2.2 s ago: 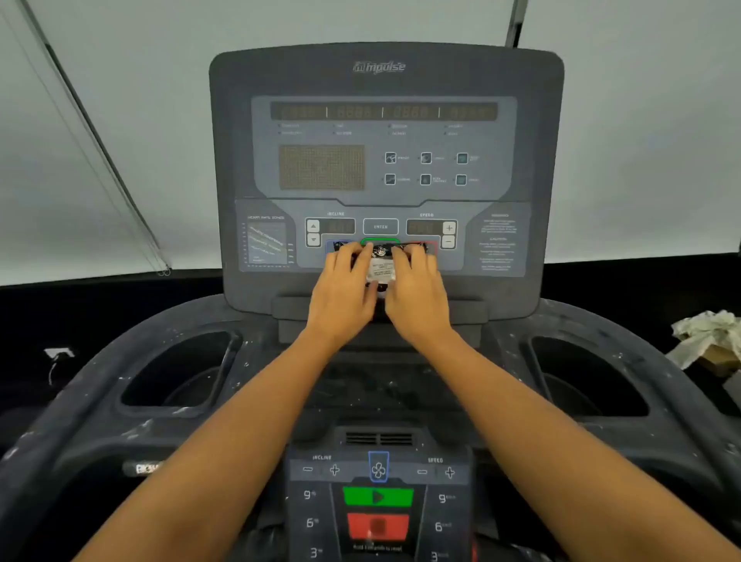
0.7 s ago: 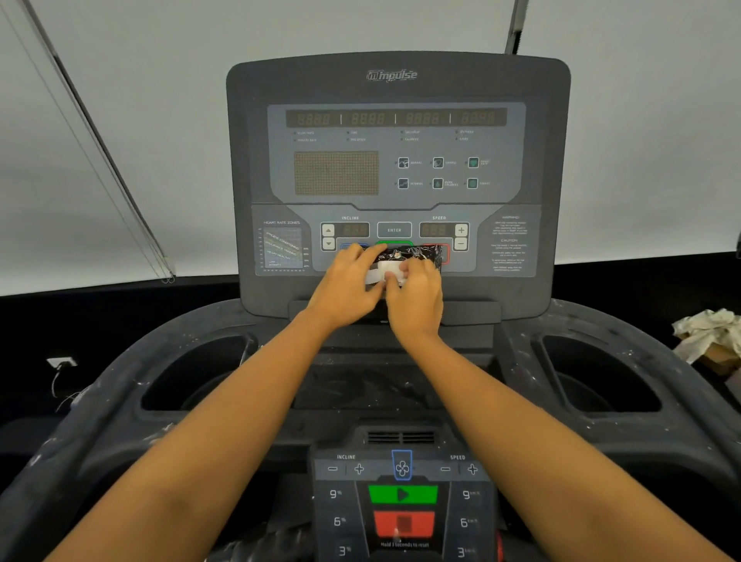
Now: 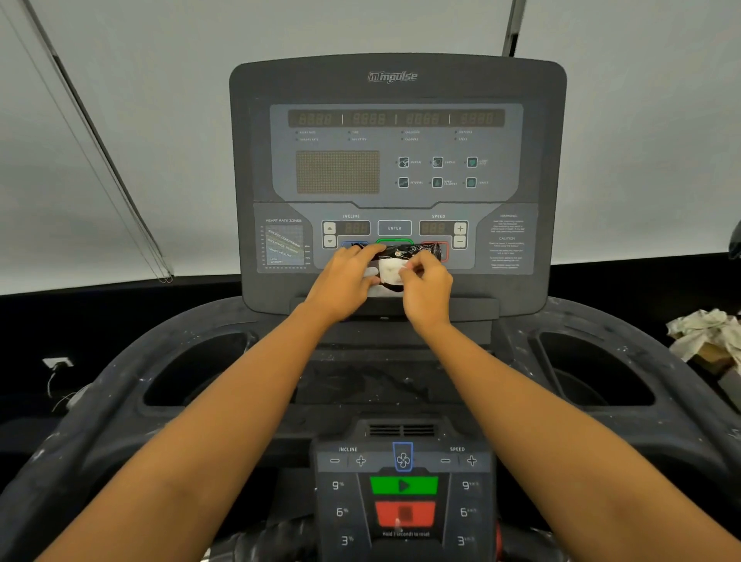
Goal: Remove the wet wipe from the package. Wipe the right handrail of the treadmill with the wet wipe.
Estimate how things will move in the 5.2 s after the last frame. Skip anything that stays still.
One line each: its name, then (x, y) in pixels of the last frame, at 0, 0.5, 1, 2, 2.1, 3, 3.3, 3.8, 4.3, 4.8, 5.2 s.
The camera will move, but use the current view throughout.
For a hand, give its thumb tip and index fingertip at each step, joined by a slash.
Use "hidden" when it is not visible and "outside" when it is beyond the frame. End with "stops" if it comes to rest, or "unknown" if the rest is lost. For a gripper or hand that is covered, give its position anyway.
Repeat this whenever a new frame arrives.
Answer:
white wet wipe: (391, 271) (401, 268) (388, 266) (422, 303) (424, 312) (431, 331) (417, 296) (394, 307) (472, 366) outside outside
left hand: (376, 277)/(380, 241) (374, 276)/(379, 243) (396, 266)/(380, 247) (392, 268)/(379, 242) (387, 257)/(377, 239) (385, 272)/(382, 243) (406, 250)/(396, 235) (404, 247)/(402, 263) (472, 295)/(481, 311) (737, 531)/(706, 540) outside
right hand: (408, 272)/(406, 274) (443, 262)/(431, 263) (404, 260)/(406, 264) (437, 245)/(441, 253) (427, 245)/(429, 257) (419, 266)/(425, 271) (411, 239)/(407, 245) (395, 241)/(407, 258) (517, 327)/(495, 334) outside unknown

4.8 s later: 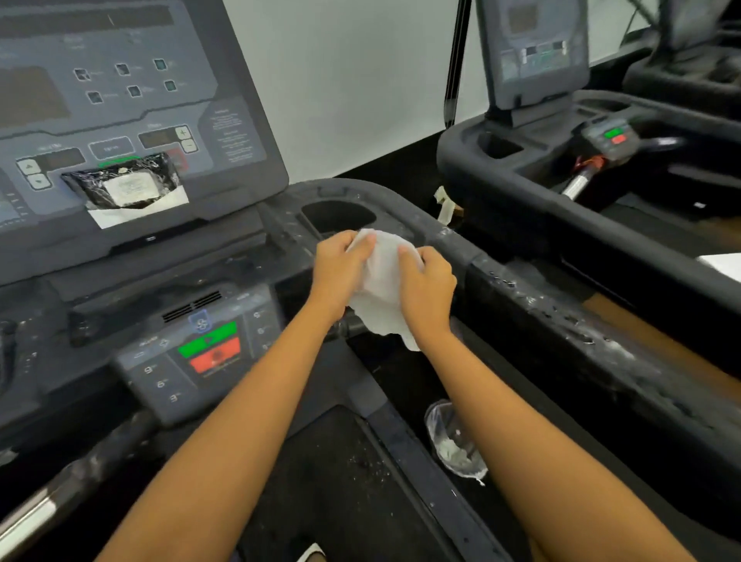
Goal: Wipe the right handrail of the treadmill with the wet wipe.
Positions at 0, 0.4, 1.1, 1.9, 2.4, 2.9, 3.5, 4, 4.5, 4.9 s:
white wet wipe: (381, 285) (560, 385) (737, 456) outside outside outside outside (699, 426) outside outside
left hand: (370, 238)/(370, 255) (572, 336)/(566, 353) (720, 398)/(710, 388) (651, 356)/(636, 367) (648, 350)/(623, 368) (648, 350)/(620, 365) (632, 342)/(620, 355) (614, 336)/(601, 354) (635, 346)/(614, 363) (640, 343)/(623, 354)
right hand: (410, 249)/(404, 263) (612, 358)/(598, 366) outside (697, 405)/(701, 439) (676, 385)/(683, 414) (690, 386)/(694, 420) (663, 379)/(663, 392) (628, 370)/(635, 371) (667, 394)/(673, 387) (665, 395)/(677, 384)

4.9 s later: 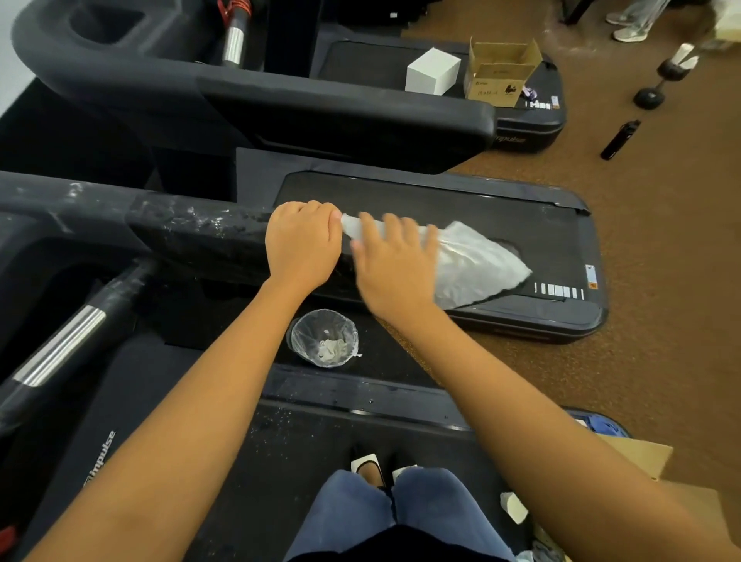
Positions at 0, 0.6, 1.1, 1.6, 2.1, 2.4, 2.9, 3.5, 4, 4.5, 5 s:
white wet wipe: (447, 262) (450, 261) (448, 258) (437, 252) (446, 260) (442, 259) (458, 263) (429, 259) (436, 259) (469, 258) (440, 257)
left hand: (326, 205)/(330, 220) (323, 206)/(331, 218) (321, 208)/(327, 221) (323, 208)/(328, 225) (323, 208)/(326, 226) (323, 210)/(326, 227) (323, 208)/(327, 225) (324, 210)/(327, 232) (326, 210)/(328, 232) (363, 218)/(367, 224) (310, 242)/(299, 226)
right hand: (363, 241)/(373, 221) (412, 233)/(424, 246) (395, 238)/(404, 241) (385, 230)/(398, 241) (390, 229)/(402, 246) (376, 225)/(394, 235) (386, 228)/(411, 241) (358, 237)/(382, 238) (359, 239)/(383, 240) (399, 248)/(412, 247) (374, 253)/(375, 218)

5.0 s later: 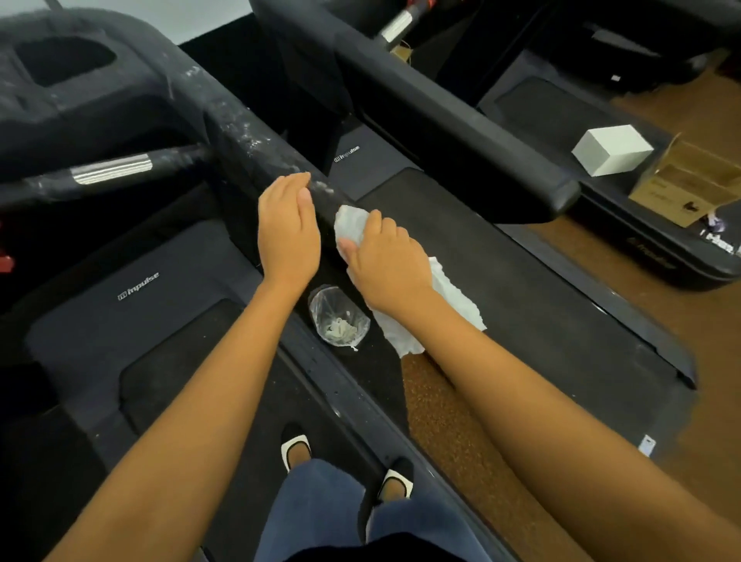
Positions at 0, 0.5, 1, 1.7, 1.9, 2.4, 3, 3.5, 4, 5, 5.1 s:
white wet wipe: (411, 284) (368, 281) (334, 263) (353, 317) (391, 330) (329, 279) (295, 224) (293, 182) (295, 173) (302, 174) (267, 156)
left hand: (295, 193)/(304, 179) (313, 297)/(324, 277) (325, 235)/(328, 238) (332, 270)/(364, 268) (374, 298)/(395, 297) (314, 229)/(330, 227) (319, 202)/(325, 220) (309, 171)/(307, 179) (295, 177)/(302, 199) (314, 187)/(325, 169) (283, 158)/(287, 148)
right hand: (348, 239)/(378, 214) (302, 293)/(288, 256) (387, 192)/(372, 179) (348, 213)/(348, 188) (348, 210)/(348, 186) (363, 215)/(356, 189) (372, 211)/(361, 204) (387, 203)/(375, 196) (396, 203)/(381, 197) (353, 186)/(350, 199) (350, 183)/(349, 199)

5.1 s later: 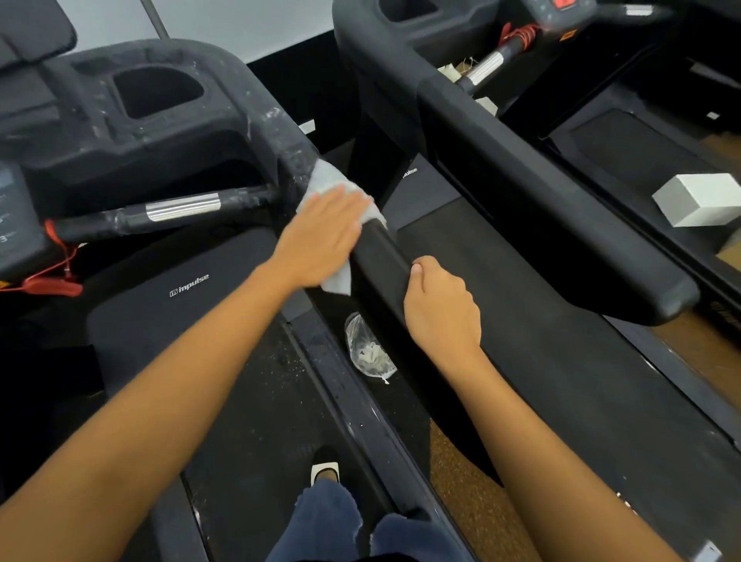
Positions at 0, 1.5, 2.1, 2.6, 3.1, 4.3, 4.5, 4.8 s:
white wet wipe: (336, 214) (290, 164) (291, 152) (297, 164) (296, 160) (317, 252) (361, 325) (319, 263)
left hand: (352, 221)/(356, 205) (329, 166)/(337, 181) (332, 157)/(319, 168) (297, 173)/(306, 159) (323, 172)/(338, 164) (290, 201)/(302, 212) (336, 262)/(369, 274) (285, 202)/(315, 207)
right hand: (423, 264)/(418, 276) (389, 227)/(389, 253) (393, 222)/(396, 252) (390, 222)/(392, 248) (387, 223)/(388, 251) (389, 225)/(389, 245) (384, 224)/(388, 246) (365, 212)/(376, 231)

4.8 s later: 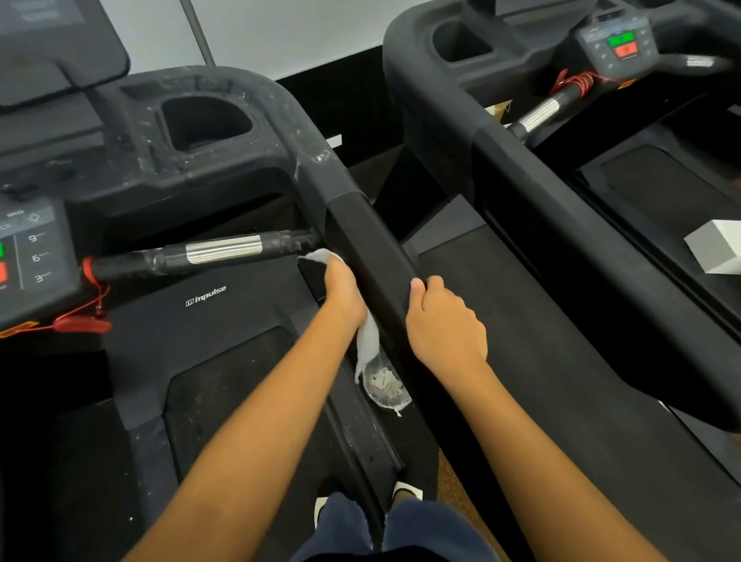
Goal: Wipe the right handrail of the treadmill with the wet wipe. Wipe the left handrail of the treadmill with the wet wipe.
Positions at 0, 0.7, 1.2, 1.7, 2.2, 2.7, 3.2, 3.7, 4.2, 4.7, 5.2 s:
white wet wipe: (357, 313) (362, 325) (355, 306) (355, 240) (349, 221) (320, 185) (307, 167) (321, 170) (289, 138) (275, 124) (244, 104)
left hand: (329, 249)/(357, 252) (344, 267)/(376, 268) (348, 252)/(373, 251) (367, 253)/(334, 229) (380, 236)/(372, 203) (343, 157)/(346, 160) (334, 154)/(340, 161) (355, 177)/(356, 194) (307, 119)/(321, 137) (286, 102)/(294, 98) (244, 78)/(252, 77)
right hand: (421, 279)/(428, 295) (381, 244)/(397, 253) (382, 242)/(397, 253) (388, 240)/(394, 247) (395, 238)/(393, 254) (360, 196)/(372, 214) (335, 179)/(352, 180) (330, 195)/(385, 164) (319, 163)/(360, 154) (297, 136)/(326, 131) (305, 130)/(321, 125)

